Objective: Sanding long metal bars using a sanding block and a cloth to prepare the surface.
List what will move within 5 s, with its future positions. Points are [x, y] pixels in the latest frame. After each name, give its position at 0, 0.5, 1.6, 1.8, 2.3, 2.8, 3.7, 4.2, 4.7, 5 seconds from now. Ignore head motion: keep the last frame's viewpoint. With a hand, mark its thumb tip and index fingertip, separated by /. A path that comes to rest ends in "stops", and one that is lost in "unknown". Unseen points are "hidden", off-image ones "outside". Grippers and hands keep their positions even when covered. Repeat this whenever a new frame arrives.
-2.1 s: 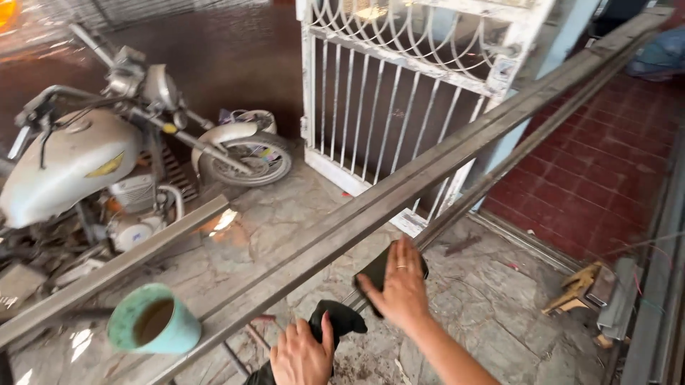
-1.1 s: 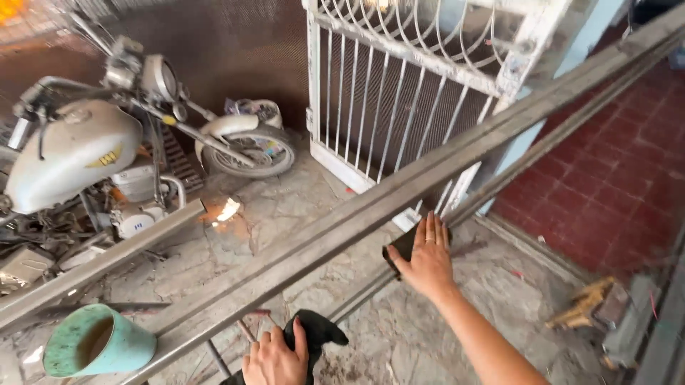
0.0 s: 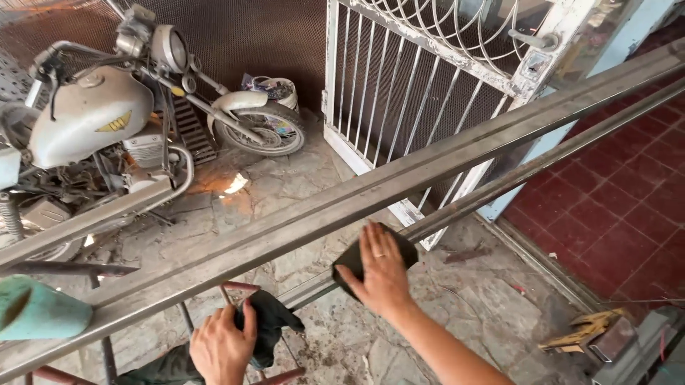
dark sanding pad: [375, 260] [390, 247] [386, 238] [335, 266] [328, 263] [374, 233] [445, 209] [451, 206] [441, 221] [461, 209]
dark green cloth: [249, 329] [262, 318] [258, 318] [257, 315] [261, 316] [272, 313] [272, 315] [267, 318] [263, 314] [261, 321]
long narrow metal bar: [303, 293] [308, 291] [304, 294] [296, 293] [300, 293] [313, 289] [321, 289] [315, 288] [313, 285] [309, 288]
right hand: [339, 262]/[364, 224] [351, 255]/[376, 224] [344, 230]/[388, 208] [299, 263]/[341, 228] [296, 261]/[341, 232] [347, 232]/[392, 209] [400, 203]/[440, 189] [410, 217]/[445, 194] [404, 253]/[425, 200] [420, 254]/[450, 193]

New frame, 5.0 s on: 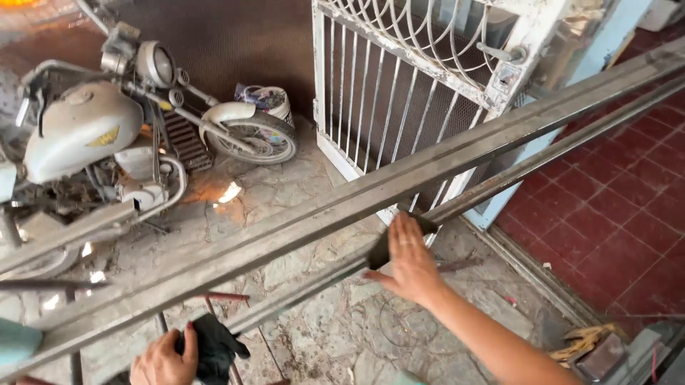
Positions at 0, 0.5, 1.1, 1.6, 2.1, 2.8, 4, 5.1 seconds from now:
dark sanding pad: [399, 237] [380, 259] [390, 242] [361, 247] [335, 258] [264, 304] [314, 280] [372, 257]
dark green cloth: [207, 346] [203, 356] [197, 352] [212, 333] [210, 335] [197, 351] [206, 340] [213, 332]
long narrow metal bar: [260, 311] [257, 315] [259, 308] [261, 307] [257, 308] [244, 319] [255, 313] [264, 310]
right hand: [359, 283]/[386, 221] [340, 297]/[366, 232] [360, 242]/[382, 212] [336, 258]/[362, 230] [295, 274]/[332, 237] [216, 359]/[241, 291] [267, 325]/[294, 262] [347, 309]/[355, 241]

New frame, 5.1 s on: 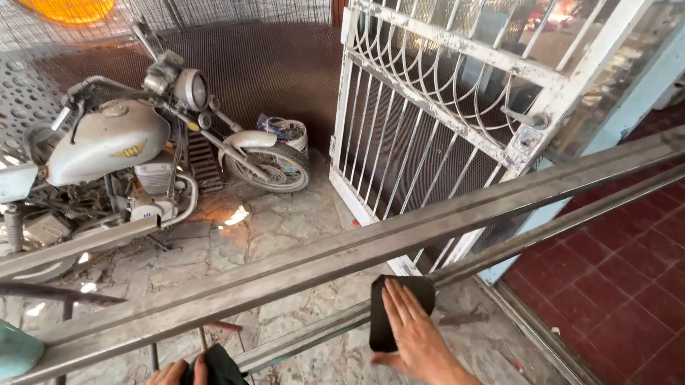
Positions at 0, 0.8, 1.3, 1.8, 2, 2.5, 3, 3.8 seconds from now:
dark sanding pad: [399, 307] [423, 293] [437, 290] [440, 284] [394, 307] [340, 339] [308, 350] [304, 356]
dark green cloth: [218, 369] outside outside outside outside outside outside outside
long narrow metal bar: [273, 350] [259, 360] [260, 357] [266, 354] [263, 355] [260, 360] stops
right hand: [368, 360]/[385, 288] [397, 346]/[407, 274] [414, 342]/[422, 274] [409, 334]/[421, 270] [368, 363]/[378, 283] outside/[323, 326] outside/[289, 327] outside/[290, 329]

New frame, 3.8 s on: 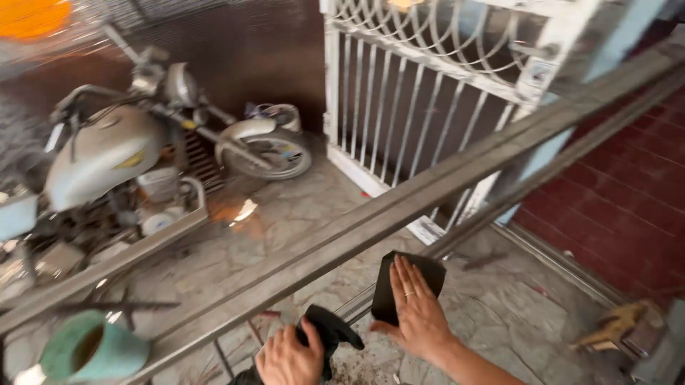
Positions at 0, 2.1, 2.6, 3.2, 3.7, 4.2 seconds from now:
dark sanding pad: [407, 284] [522, 199] [542, 181] [541, 176] [499, 197] [437, 244]
right hand: [367, 326]/[390, 264] [498, 247]/[507, 185] [526, 224]/[528, 175] [503, 208]/[520, 169] [461, 224]/[479, 181] [419, 270]/[423, 220]

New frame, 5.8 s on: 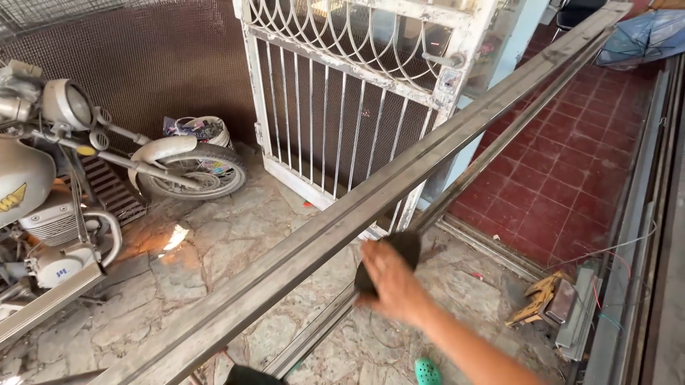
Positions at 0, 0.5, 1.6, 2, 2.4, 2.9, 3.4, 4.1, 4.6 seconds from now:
dark sanding pad: [387, 263] [420, 237] [464, 182] [468, 184] [459, 198] [440, 226] [443, 218] [391, 281] [396, 249]
dark green cloth: [285, 359] [315, 330] [374, 278] [374, 280] [372, 281] [368, 286] [358, 297] [313, 344] [312, 339]
long narrow metal bar: [322, 322] [348, 297] [406, 236] [407, 237] [408, 237] [398, 258] [396, 248] [358, 292] [357, 287]
right hand: [348, 306]/[357, 247] [390, 288]/[394, 224] [438, 225]/[448, 174] [447, 233]/[450, 180] [447, 256]/[435, 202] [420, 283]/[413, 219] [422, 252]/[425, 203] [377, 334]/[367, 265] [363, 305]/[377, 241]

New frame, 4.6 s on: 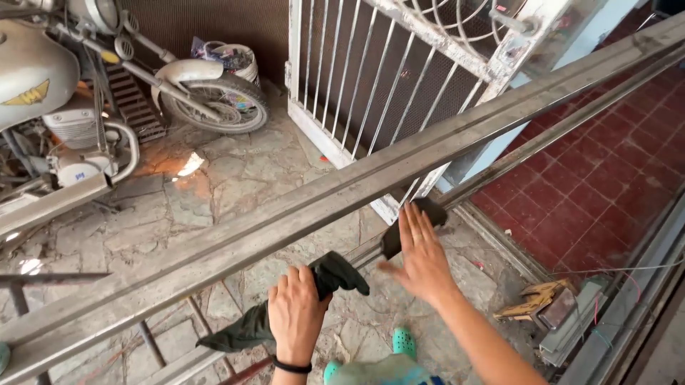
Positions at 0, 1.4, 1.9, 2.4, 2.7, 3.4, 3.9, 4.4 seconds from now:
dark sanding pad: [412, 227] [456, 207] [496, 172] [495, 175] [508, 165] [517, 170] [482, 189] [444, 222]
dark green cloth: [306, 294] hidden hidden [320, 280] [306, 287] stops
right hand: [364, 275]/[393, 213] [416, 259]/[432, 190] [459, 216]/[476, 159] [452, 218]/[470, 164] [463, 208]/[496, 151] [487, 208]/[498, 155] [463, 217]/[457, 179] [415, 253]/[425, 203]

